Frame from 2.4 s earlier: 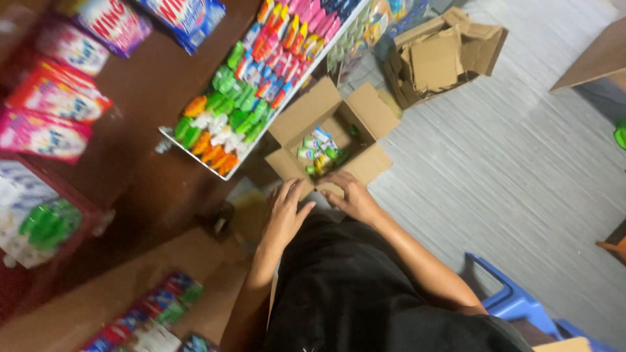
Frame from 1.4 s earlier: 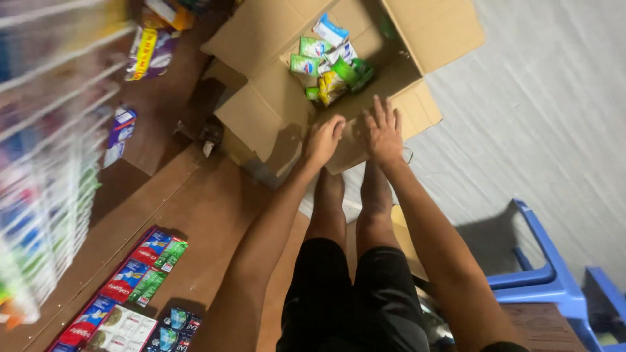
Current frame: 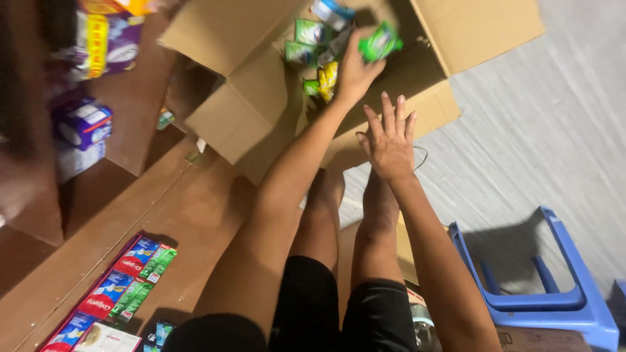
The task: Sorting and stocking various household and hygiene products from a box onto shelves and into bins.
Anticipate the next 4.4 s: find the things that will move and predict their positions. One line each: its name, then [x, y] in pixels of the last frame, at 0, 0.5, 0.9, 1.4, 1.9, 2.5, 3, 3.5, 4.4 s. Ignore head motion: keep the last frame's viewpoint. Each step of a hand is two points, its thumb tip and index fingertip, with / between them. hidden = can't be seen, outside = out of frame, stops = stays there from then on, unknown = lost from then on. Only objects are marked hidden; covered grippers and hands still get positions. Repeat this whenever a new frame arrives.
green soap packet: [379, 43] [335, 212] outside outside outside outside outside outside outside
left hand: [384, 63]/[373, 32] [313, 293]/[294, 255] outside outside outside outside outside outside outside
right hand: [358, 136]/[367, 105] [345, 245]/[333, 218] outside outside outside outside outside outside outside

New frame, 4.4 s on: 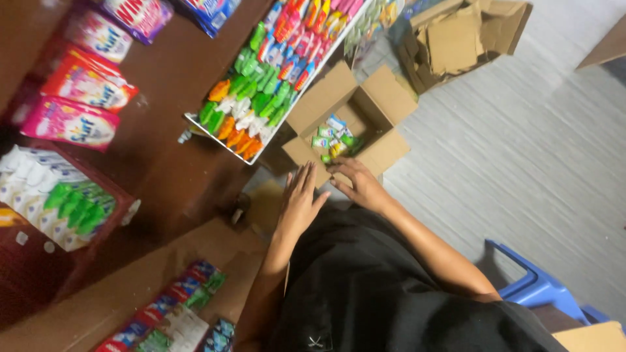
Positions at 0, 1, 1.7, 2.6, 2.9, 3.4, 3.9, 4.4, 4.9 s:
white soap packet: [335, 136] [335, 136] [335, 136] [356, 144] [347, 150] [377, 144] [346, 153] [276, 170] [154, 113]
left hand: [328, 194]/[312, 164] [378, 147]/[371, 131] [373, 133]/[368, 129] [359, 141]/[356, 140] [351, 145]/[348, 141] [376, 140]/[373, 134] [347, 152]/[324, 143] [255, 184]/[229, 170] [126, 130]/[97, 113]
right hand: [333, 184]/[329, 171] [381, 142]/[378, 132] [377, 141]/[382, 135] [377, 145]/[382, 138] [378, 147]/[379, 138] [381, 131]/[380, 127] [346, 155]/[343, 142] [272, 186]/[260, 169] [248, 182]/[240, 167]

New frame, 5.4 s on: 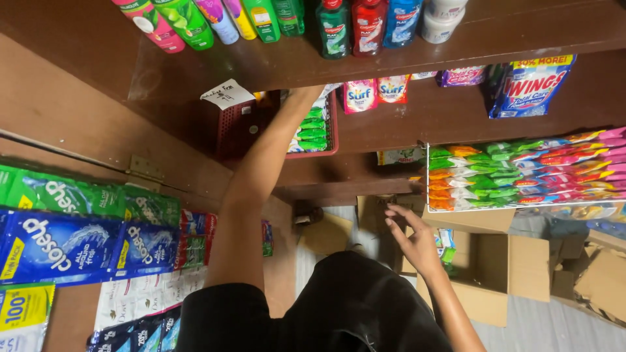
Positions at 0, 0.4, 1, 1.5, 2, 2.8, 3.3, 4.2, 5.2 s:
white soap packet: hidden hidden hidden hidden hidden hidden hidden [523, 228] [454, 227]
left hand: [341, 62]/[327, 57] [339, 61]/[329, 58] [323, 85]/[326, 65] [324, 84]/[318, 58] [323, 93]/[314, 58] [453, 255]/[459, 223] [517, 350]/[525, 318] [494, 271]/[496, 258] [444, 232]/[446, 222]
right hand: [389, 222]/[390, 204] [383, 223]/[383, 208] [382, 227]/[382, 214] [381, 225]/[383, 212] [392, 228]/[392, 215] [468, 271]/[478, 252] [526, 350]/[536, 329] [503, 275]/[509, 264] [471, 258]/[476, 252]

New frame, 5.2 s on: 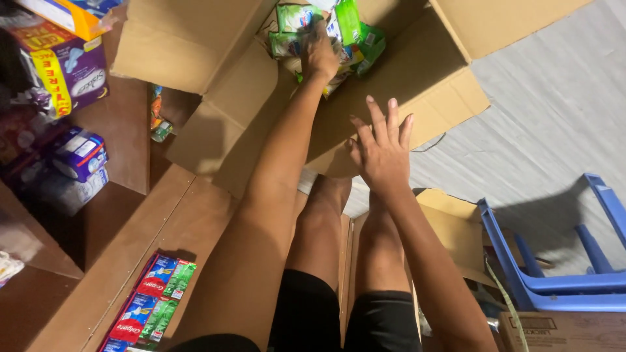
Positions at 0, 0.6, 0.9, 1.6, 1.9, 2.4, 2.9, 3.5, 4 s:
white soap packet: [332, 27] [318, 62] [315, 196] outside outside outside hidden hidden outside
left hand: [333, 50]/[323, 22] [325, 71]/[312, 53] [307, 190]/[298, 158] outside outside outside outside outside outside
right hand: [352, 143]/[355, 117] [351, 158]/[355, 129] [355, 213]/[361, 177] outside outside outside outside outside outside

